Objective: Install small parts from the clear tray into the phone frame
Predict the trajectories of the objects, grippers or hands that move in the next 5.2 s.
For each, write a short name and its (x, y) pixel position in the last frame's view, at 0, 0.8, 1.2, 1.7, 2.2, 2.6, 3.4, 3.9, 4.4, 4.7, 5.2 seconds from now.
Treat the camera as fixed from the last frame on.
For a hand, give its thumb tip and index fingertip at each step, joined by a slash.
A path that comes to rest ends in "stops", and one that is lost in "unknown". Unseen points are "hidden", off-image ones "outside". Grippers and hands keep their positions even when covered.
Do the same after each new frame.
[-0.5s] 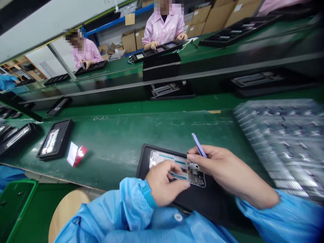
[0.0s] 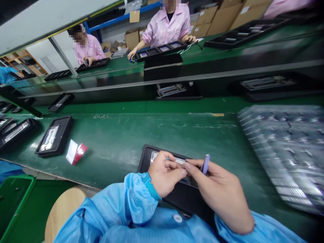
purple plastic pry tool: (206, 165) (214, 225) (198, 194) (188, 173) (183, 174) (185, 170) (184, 173) (183, 178) (227, 153) (208, 160) (200, 165)
small black flex cable: (177, 161) (184, 180) (177, 163) hidden hidden hidden hidden hidden (179, 159) stops
left hand: (193, 170)/(174, 161) (192, 189)/(180, 170) (171, 164)/(171, 158) (168, 160)/(169, 158) stops
right hand: (183, 161)/(183, 162) (206, 198)/(185, 188) (196, 175)/(185, 172) (188, 162)/(181, 161) (188, 165)/(181, 162) (186, 162)/(180, 159) (191, 169)/(179, 161) (195, 172)/(178, 160) (207, 156)/(193, 151) (189, 158)/(185, 158) (185, 161)/(183, 160)

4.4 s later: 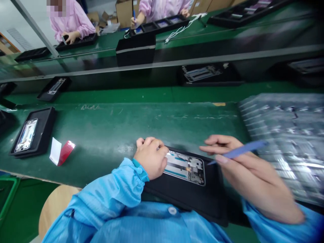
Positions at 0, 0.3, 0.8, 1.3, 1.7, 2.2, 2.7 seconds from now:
purple plastic pry tool: (239, 152) (211, 157) (203, 163) (205, 161) (202, 161) (200, 155) (198, 153)
right hand: (214, 154)/(197, 148) (190, 154)/(186, 154) (186, 158)/(183, 157) (187, 156)/(183, 156) (185, 157)/(181, 156) (185, 155)/(181, 155) (183, 154)/(180, 155)

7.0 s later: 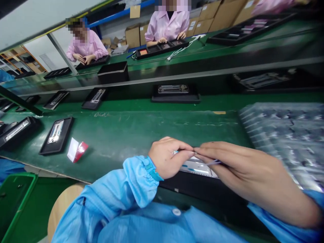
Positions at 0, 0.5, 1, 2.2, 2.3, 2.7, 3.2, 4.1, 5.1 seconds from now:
black tray with phone frame: (195, 174) (193, 169) (181, 174) (181, 170) stops
purple plastic pry tool: (210, 163) (188, 150) (175, 142) (179, 172) (180, 174) (183, 173) (181, 173) (182, 171) (183, 174)
small black flex cable: (193, 151) hidden hidden (179, 165) stops
left hand: (193, 151)/(194, 152) (167, 150)/(161, 143) (197, 211)/(194, 200) (175, 174)/(173, 162) stops

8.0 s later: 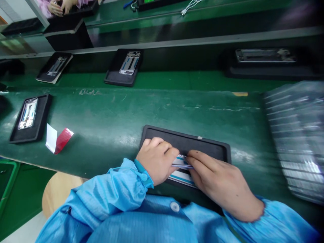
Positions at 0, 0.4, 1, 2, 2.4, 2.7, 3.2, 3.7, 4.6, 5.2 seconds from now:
purple plastic pry tool: (183, 166) (187, 168) (187, 168) (190, 174) (196, 176) (194, 171) (193, 171) (192, 170) (188, 165) (189, 172)
right hand: (193, 164)/(186, 158) (193, 165)/(186, 158) (198, 165)/(187, 158) (198, 169)/(187, 158) (201, 169)/(193, 161) (198, 164)/(194, 156) (195, 163)/(187, 157) (198, 161)/(190, 159) (199, 163)/(190, 159) (201, 168)/(188, 158)

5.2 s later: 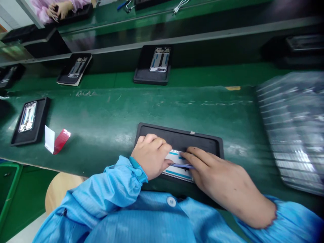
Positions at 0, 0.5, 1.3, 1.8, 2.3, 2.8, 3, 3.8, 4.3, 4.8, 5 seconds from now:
black tray with phone frame: (180, 157) (180, 157) (180, 157) (180, 157) (173, 146) outside outside stops
black tray with phone frame: (153, 65) (153, 65) (153, 65) (153, 65) (153, 65) (153, 65) (181, 53) (159, 116) (151, 141) stops
purple plastic pry tool: (182, 166) (249, 160) (219, 162) (246, 182) (173, 178) (277, 10) (197, 54) (164, 98) (130, 142) (184, 166) (187, 160)
red and white sticker sheet: (57, 140) (57, 140) (57, 140) (57, 140) (57, 140) (57, 140) (57, 140) (60, 143) (118, 171) (157, 175) (167, 193)
left hand: (172, 162)/(168, 151) (171, 161)/(168, 150) (171, 162)/(168, 151) (168, 156)/(164, 149) (128, 134)/(129, 133) (97, 135)/(96, 134) (80, 142)/(78, 142) (64, 143)/(53, 138) (109, 160)/(104, 139) (156, 159)/(151, 148) (162, 163)/(157, 153)
right hand: (193, 162)/(181, 153) (217, 155)/(207, 152) (193, 155)/(190, 155) (209, 174)/(202, 170) (185, 162)/(174, 161) outside/(277, 17) (217, 32)/(224, 41) unknown

